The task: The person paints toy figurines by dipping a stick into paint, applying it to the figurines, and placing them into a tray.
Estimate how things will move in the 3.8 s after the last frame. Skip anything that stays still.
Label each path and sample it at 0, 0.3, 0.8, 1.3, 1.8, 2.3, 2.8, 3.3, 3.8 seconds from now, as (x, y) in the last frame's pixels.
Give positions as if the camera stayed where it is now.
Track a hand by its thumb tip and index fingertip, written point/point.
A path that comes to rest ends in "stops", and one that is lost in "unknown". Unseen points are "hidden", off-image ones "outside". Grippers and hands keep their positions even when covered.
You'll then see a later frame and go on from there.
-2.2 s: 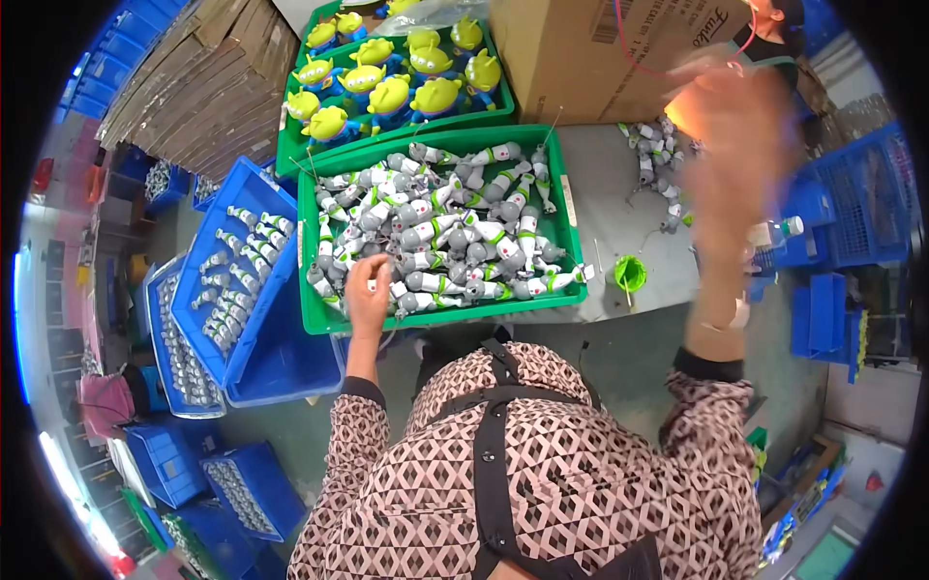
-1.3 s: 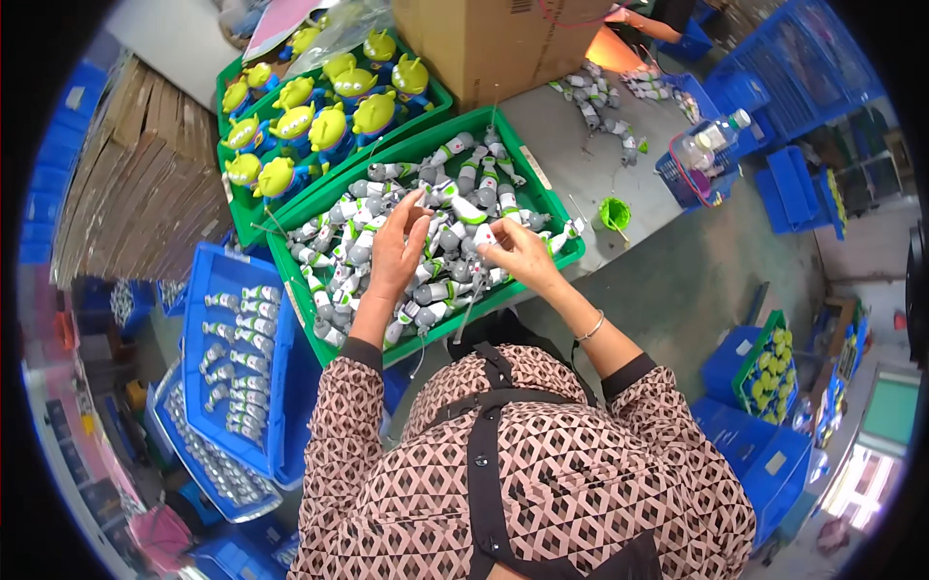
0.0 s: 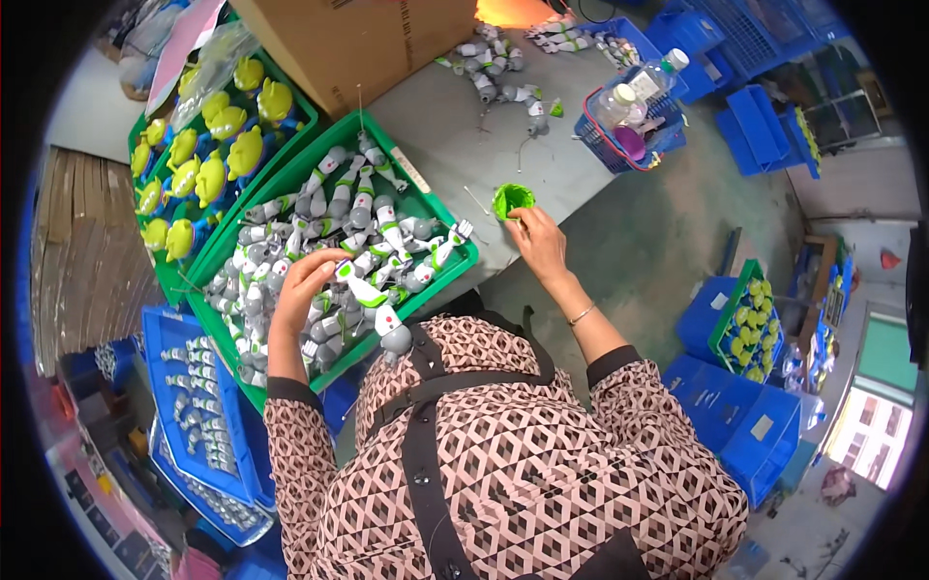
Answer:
white, green and grey toy figurine part: (373, 306) (366, 303) (363, 304) (365, 305) (366, 304) (361, 311) (360, 311) (349, 315) (349, 314)
thin wooden stick with green tip: (511, 215) (531, 207) (537, 211) (534, 212) (534, 216) (538, 225) (420, 280) (362, 305) hidden
left hand: (340, 267)/(355, 260) (331, 268)/(347, 263) (326, 268)/(342, 263) (329, 270)/(347, 262) (332, 271)/(348, 261) (325, 278)/(341, 266) (321, 275)/(342, 261) (310, 281)/(331, 266) (308, 281)/(329, 265)
right hand: (519, 226)/(524, 218) (538, 209)/(538, 209) (541, 216)/(540, 212) (542, 215)/(542, 209) (549, 212)/(543, 211) (554, 227)/(554, 223) (460, 276)/(453, 265) (403, 294)/(398, 285) unknown

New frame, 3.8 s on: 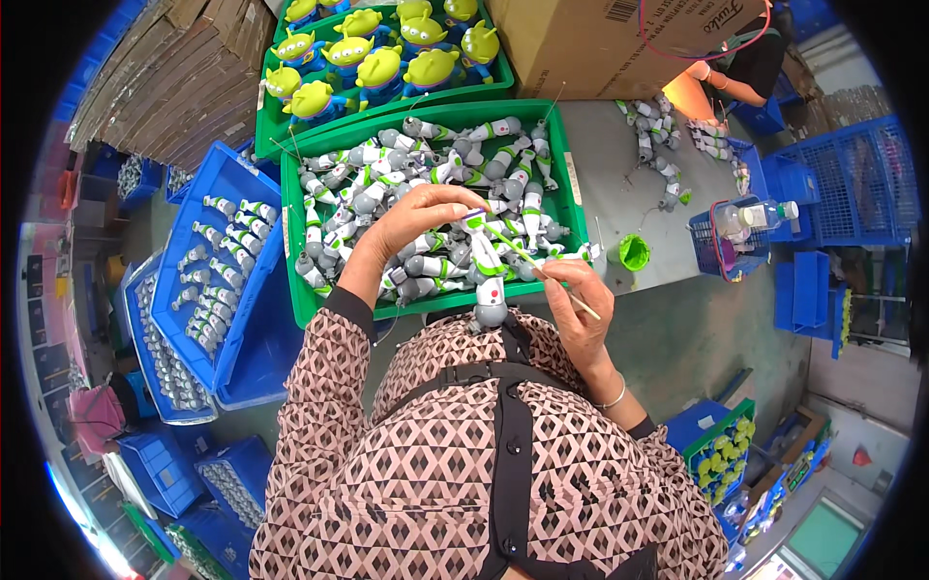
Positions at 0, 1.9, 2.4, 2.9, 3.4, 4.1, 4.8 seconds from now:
white, green and grey toy figurine part: (486, 265) (486, 269) (486, 267) (489, 260) (454, 275) (231, 220) (238, 190)
thin wooden stick with green tip: hidden (542, 269) (545, 267) (583, 273) (501, 241) (250, 184) (238, 180)
left hand: (470, 214)/(490, 213) (470, 215)/(488, 215) (470, 214)/(489, 213) (470, 210)/(490, 209) (426, 241)/(442, 232) (280, 372)/(284, 364) (307, 423)/(311, 416)

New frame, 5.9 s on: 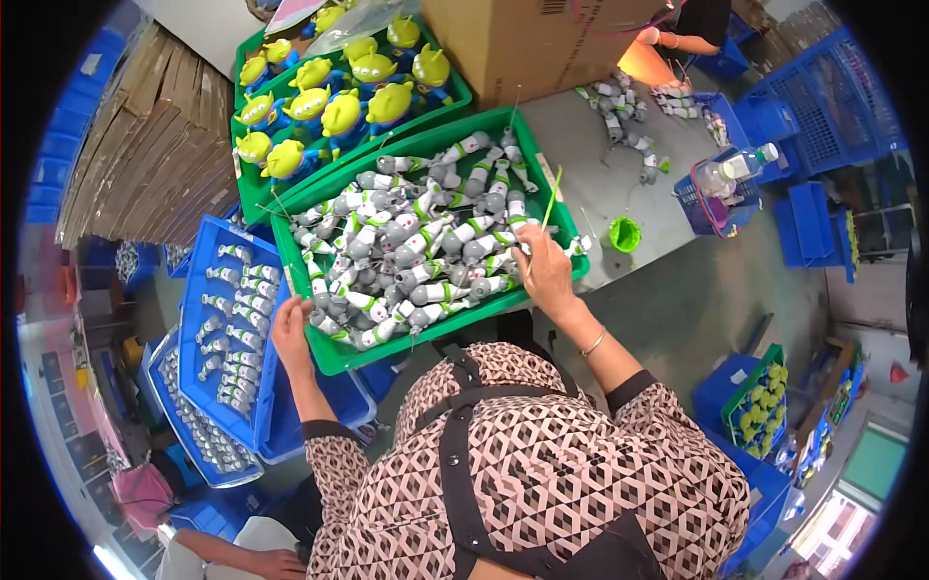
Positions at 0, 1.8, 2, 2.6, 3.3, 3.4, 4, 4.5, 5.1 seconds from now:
thin wooden stick with green tip: (543, 225) (461, 195) (453, 209) (484, 218) (525, 234) (531, 237) (570, 253) (650, 253) (629, 246)
white, green and grey toy figurine part: (518, 217) (496, 293) (493, 301) (512, 281) (493, 279) (491, 281) (489, 296) (497, 287) (494, 288)
left hand: (302, 309)/(306, 300) (467, 241)/(470, 239) (452, 251)/(456, 248) (470, 260)/(472, 256) (468, 242)/(475, 228) (465, 243)/(474, 230) (464, 252)/(470, 246) (484, 243)/(493, 242) (480, 242)/(488, 242)
right hand: (518, 256)/(527, 239) (501, 239)/(480, 216) (495, 247)/(474, 226) (503, 229)/(486, 220) (491, 234)/(479, 207) (488, 238)/(477, 210) (563, 243)/(549, 217) (656, 256)/(659, 256) (635, 252)/(638, 250)

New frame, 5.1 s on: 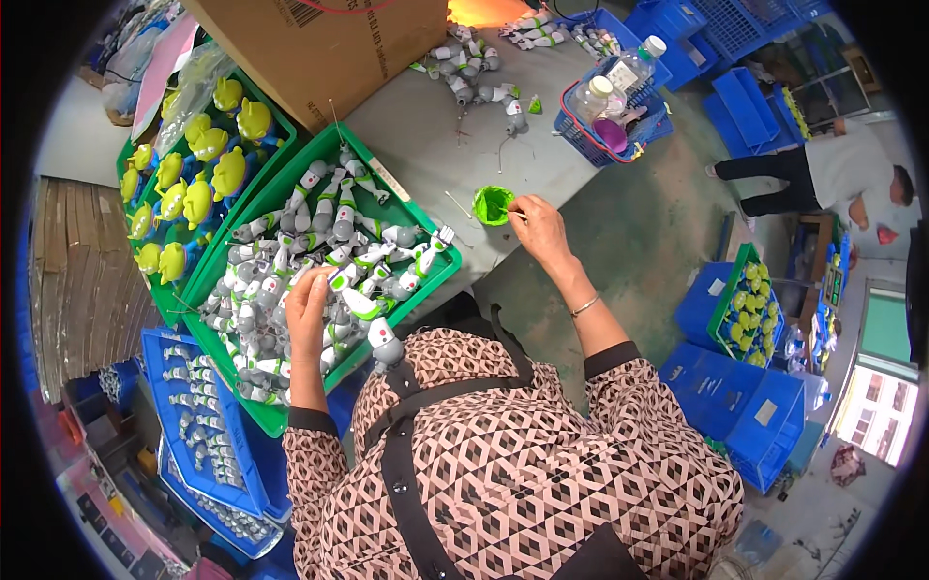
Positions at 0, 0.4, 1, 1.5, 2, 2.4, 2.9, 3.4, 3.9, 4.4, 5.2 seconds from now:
thin wooden stick with green tip: (509, 212) (508, 205) (533, 203) (483, 218) (413, 260) (406, 265) stops
white, green and grey toy figurine part: (367, 315) (367, 308) (381, 299) (384, 293) (376, 306) stops
left hand: (329, 278)/(342, 273) (329, 272)/(341, 268) (351, 262)/(362, 259) (356, 250)/(368, 243) (341, 260)/(357, 256) (343, 261)/(356, 259) (344, 265)/(356, 262) stops
right hand: (519, 216)/(522, 212) (519, 208)/(521, 204) (547, 206)/(548, 201) (508, 215)/(502, 207) (421, 259)/(421, 253) (415, 265)/(415, 259) stops

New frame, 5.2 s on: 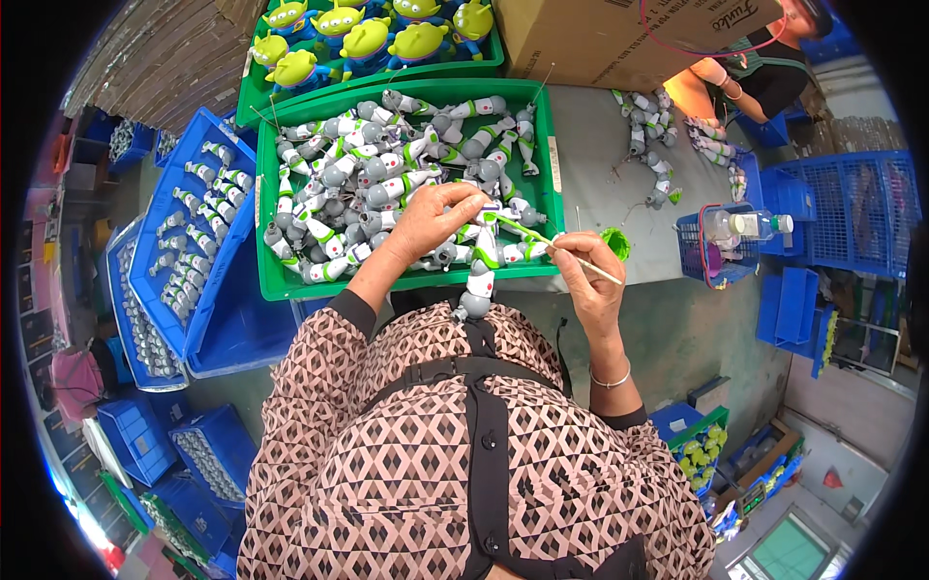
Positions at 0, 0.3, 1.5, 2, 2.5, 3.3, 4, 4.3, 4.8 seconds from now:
thin wooden stick with green tip: (559, 249) (559, 250) (556, 253) (554, 251) (554, 252) (479, 246) (513, 263) (514, 250) (512, 247)
white, green and grey toy figurine part: (485, 260) (484, 260) (483, 262) (482, 261) (482, 262) (433, 248) (436, 259) (447, 260) (450, 260)
left hand: (489, 203)/(491, 209) (489, 203)/(490, 209) (486, 205)/(488, 209) (486, 205)/(488, 209) (486, 206)/(489, 208) (418, 207)/(424, 212) (422, 204)/(434, 203) (437, 202)/(445, 203) (441, 204)/(446, 204)
right hand: (564, 253)/(566, 249) (566, 255)/(568, 249) (563, 259)/(565, 252) (562, 258)/(564, 252) (564, 257)/(566, 252) (457, 298)/(469, 259) (512, 268)/(506, 244) (524, 254)/(523, 251) (517, 251)/(519, 248)

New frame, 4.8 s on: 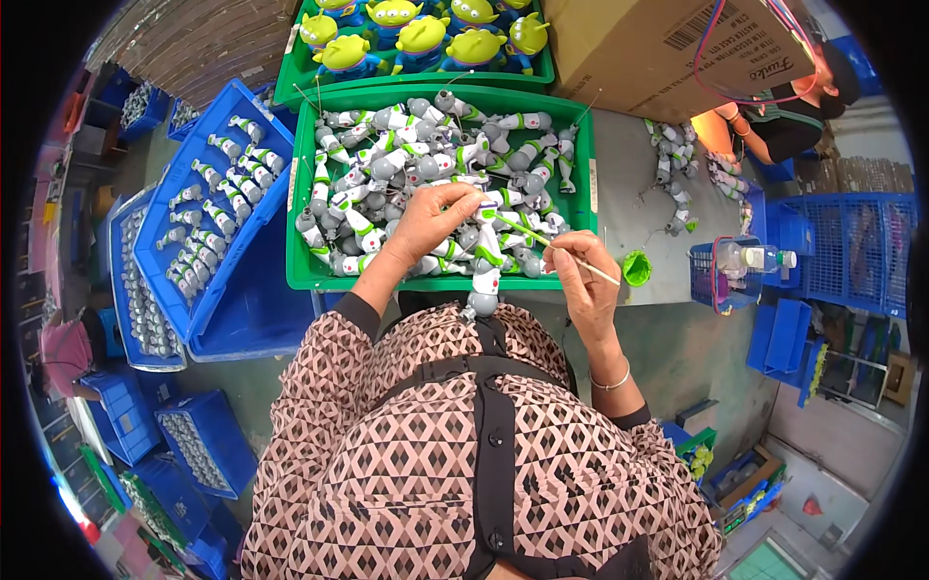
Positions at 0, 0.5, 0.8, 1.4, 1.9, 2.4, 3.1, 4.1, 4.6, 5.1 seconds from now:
thin wooden stick with green tip: (557, 249) (557, 250) (556, 248) (580, 254) (505, 243) (293, 141) (280, 131) (486, 172) (642, 229) (555, 157)
white, green and grey toy figurine part: (488, 257) (488, 257) (488, 257) (486, 254) (453, 241) (262, 171) (278, 143) stops
right hand: (562, 253)/(563, 251) (563, 254)/(563, 252) (563, 254)/(562, 252) (568, 255)/(567, 246) (483, 289)/(495, 249) (305, 189)/(293, 159) (305, 156)/(292, 146) (483, 219)/(482, 208) (623, 240)/(633, 231) (553, 206)/(550, 189)

